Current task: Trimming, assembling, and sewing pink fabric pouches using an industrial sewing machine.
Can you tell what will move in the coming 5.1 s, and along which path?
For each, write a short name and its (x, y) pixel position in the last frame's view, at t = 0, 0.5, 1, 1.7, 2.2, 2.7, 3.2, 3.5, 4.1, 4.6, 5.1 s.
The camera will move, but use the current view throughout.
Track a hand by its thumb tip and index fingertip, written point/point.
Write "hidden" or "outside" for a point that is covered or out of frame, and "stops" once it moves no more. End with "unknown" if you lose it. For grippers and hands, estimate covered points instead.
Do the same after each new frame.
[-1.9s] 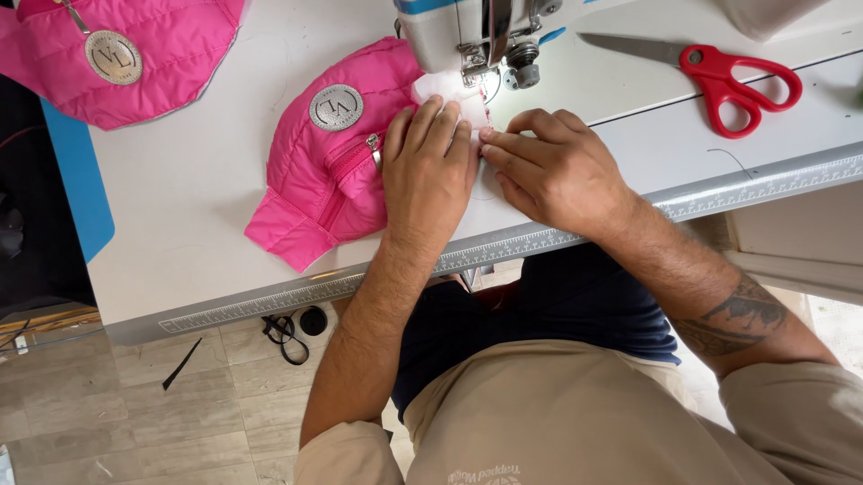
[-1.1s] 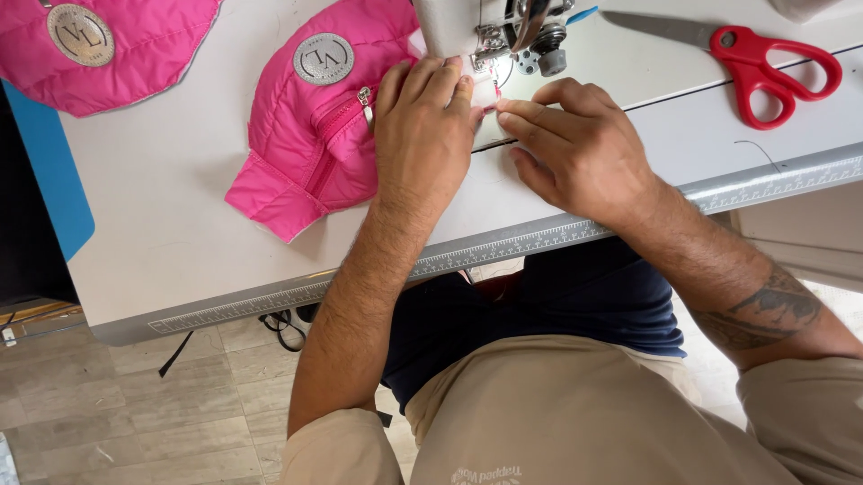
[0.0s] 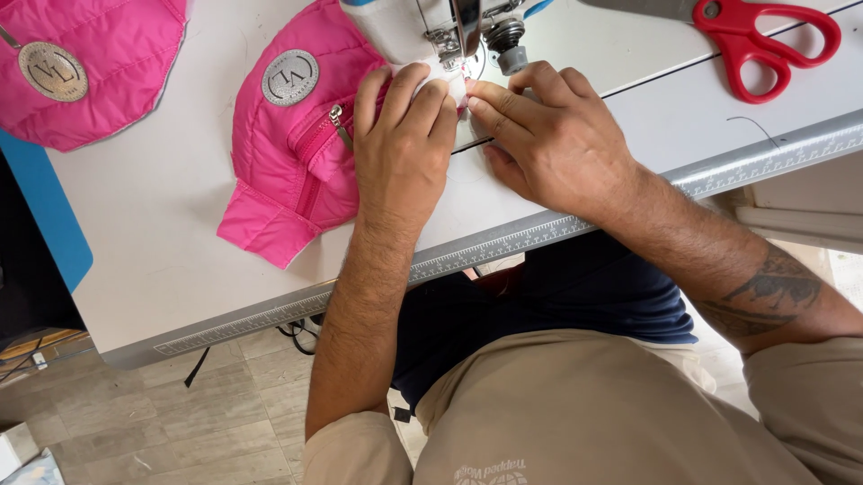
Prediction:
pink quilted zip pouch: (316, 132) (310, 135) (308, 135) (308, 132) (308, 134) (308, 132) (307, 129) (306, 124) (300, 115) stops
left hand: (445, 95)/(447, 100) (446, 94)/(448, 104) (437, 88)/(444, 99) (454, 107)/(449, 107) (454, 117)/(447, 102) (457, 121)/(448, 93) (459, 118)/(448, 85) (458, 115)/(449, 83) (448, 104)/(444, 71) (448, 104)/(446, 84) (450, 109)/(449, 89)
right hand: (490, 138)/(475, 103) (503, 127)/(481, 95) (504, 118)/(487, 96) (493, 133)/(468, 116) (481, 137)/(466, 110) (482, 139)/(467, 102) (495, 126)/(496, 86) (501, 118)/(503, 75) (493, 118)/(502, 63) (493, 119)/(502, 63) (505, 114)/(507, 67)

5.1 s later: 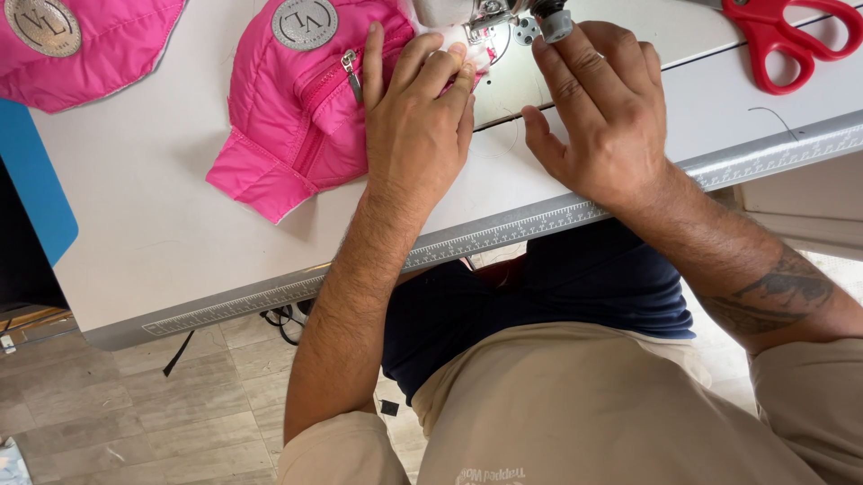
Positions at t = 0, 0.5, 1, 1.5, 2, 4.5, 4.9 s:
pink quilted zip pouch: (316, 88) (311, 85) (307, 79) (308, 75) (301, 58) (312, 259) (303, 273)
left hand: (469, 89)/(469, 67) (468, 85)/(469, 57) (464, 59)/(462, 49) (448, 54)/(453, 44) (452, 57)/(457, 48) (328, 191)/(325, 145) (278, 174)/(281, 193)

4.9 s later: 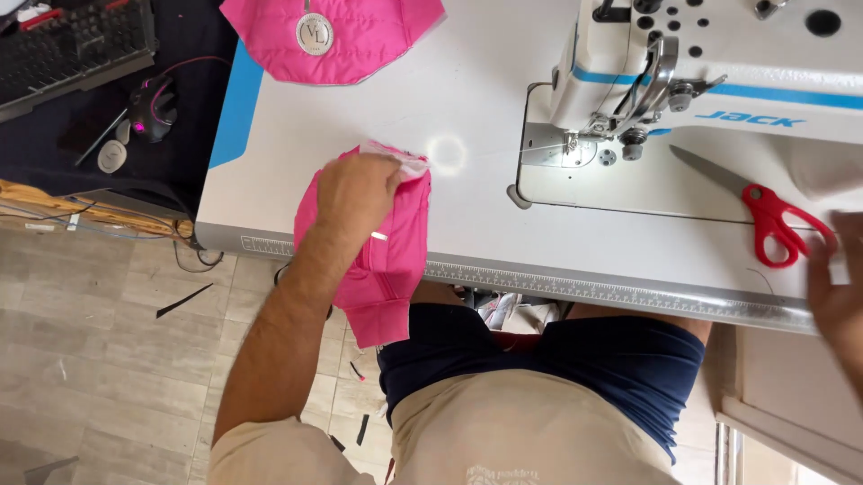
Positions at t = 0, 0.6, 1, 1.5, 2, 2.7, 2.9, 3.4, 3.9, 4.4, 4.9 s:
pink quilted zip pouch: (372, 248) (391, 242) (393, 237) (388, 233) (408, 173) (408, 173) (408, 173) (419, 178) (467, 203) (489, 212) (454, 203)
red-handled scissors: (759, 201) (724, 237) (486, 266) (489, 238) (601, 288) (597, 247) (590, 245) (773, 200) (784, 192) stops
left hand: (402, 169)/(392, 183) (398, 177)/(376, 168) (403, 165)/(380, 159) (412, 165)/(396, 160) (509, 195)/(519, 212) (546, 187)/(556, 177) (551, 177)/(558, 169) (514, 232)/(470, 184) (575, 288)/(581, 288) (506, 114)/(493, 78) (540, 236)/(557, 189)
right hand: (819, 237)/(832, 215) (740, 283)/(730, 236) (495, 280)/(484, 304) (480, 263)/(483, 241) (590, 323)/(587, 293) (603, 285)/(609, 239) (603, 284)/(601, 240) (795, 246)/(795, 231) (572, 256)/(558, 251) (610, 251)/(592, 237) (609, 211)/(589, 199)

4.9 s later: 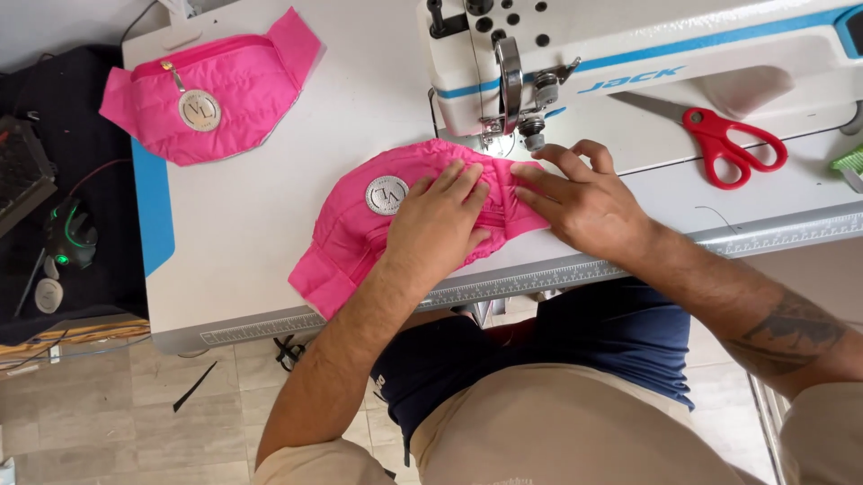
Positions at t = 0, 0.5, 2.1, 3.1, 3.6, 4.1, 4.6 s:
pink quilted zip pouch: (398, 224) (395, 216) (392, 203) (398, 202) (397, 202) (402, 196) (396, 206)
left hand: (487, 234)/(486, 184) (484, 225)/(483, 171) (478, 200)/(494, 165) (475, 207)/(498, 175) (475, 207)/(501, 174) (472, 207)/(501, 172) (483, 206)/(499, 171)
right hand: (541, 193)/(517, 187) (539, 192)/(499, 167) (508, 223)/(499, 213) unknown

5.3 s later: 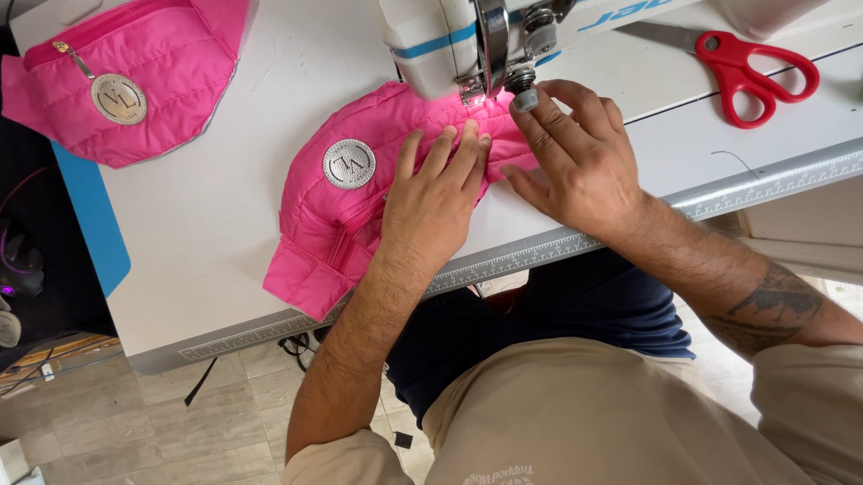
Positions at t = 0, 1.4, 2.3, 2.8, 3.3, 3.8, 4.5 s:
pink quilted zip pouch: (371, 191) (370, 193) (365, 184) (351, 162) (349, 158) (349, 155) (343, 140)
left hand: (469, 181)/(484, 140) (466, 177)/(473, 143) (462, 174)/(463, 133) (457, 152)/(454, 107) (455, 149)/(451, 105) (455, 145)/(450, 101) (450, 129)/(449, 96)
right hand: (498, 157)/(516, 108) (494, 178)/(490, 161) (492, 189)/(481, 166) (487, 175)/(478, 142) (496, 172)/(486, 151) (493, 178)/(478, 144) (495, 172)/(481, 135)

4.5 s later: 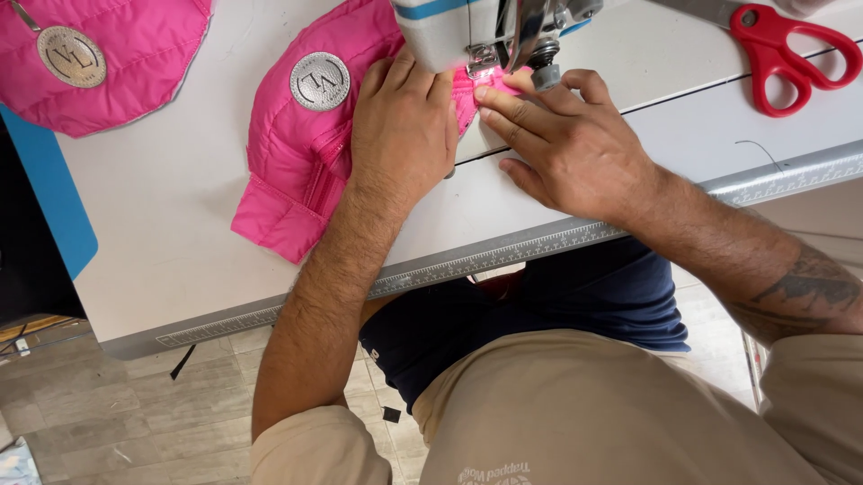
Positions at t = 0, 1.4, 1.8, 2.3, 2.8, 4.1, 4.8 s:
pink quilted zip pouch: (332, 115) (326, 101) (329, 103) (323, 98) (320, 88) (314, 81) (387, 171)
left hand: (452, 105)/(451, 68) (448, 89)/(439, 66) (451, 95)/(443, 78) (450, 90)/(439, 78) (447, 83)/(435, 63) (443, 60)/(440, 34) (377, 13)/(376, 27)
right hand: (499, 155)/(487, 114) (519, 132)/(540, 81) (521, 126)/(537, 77) (507, 143)/(511, 99) (512, 136)/(517, 84) (731, 167)/(744, 119) unknown

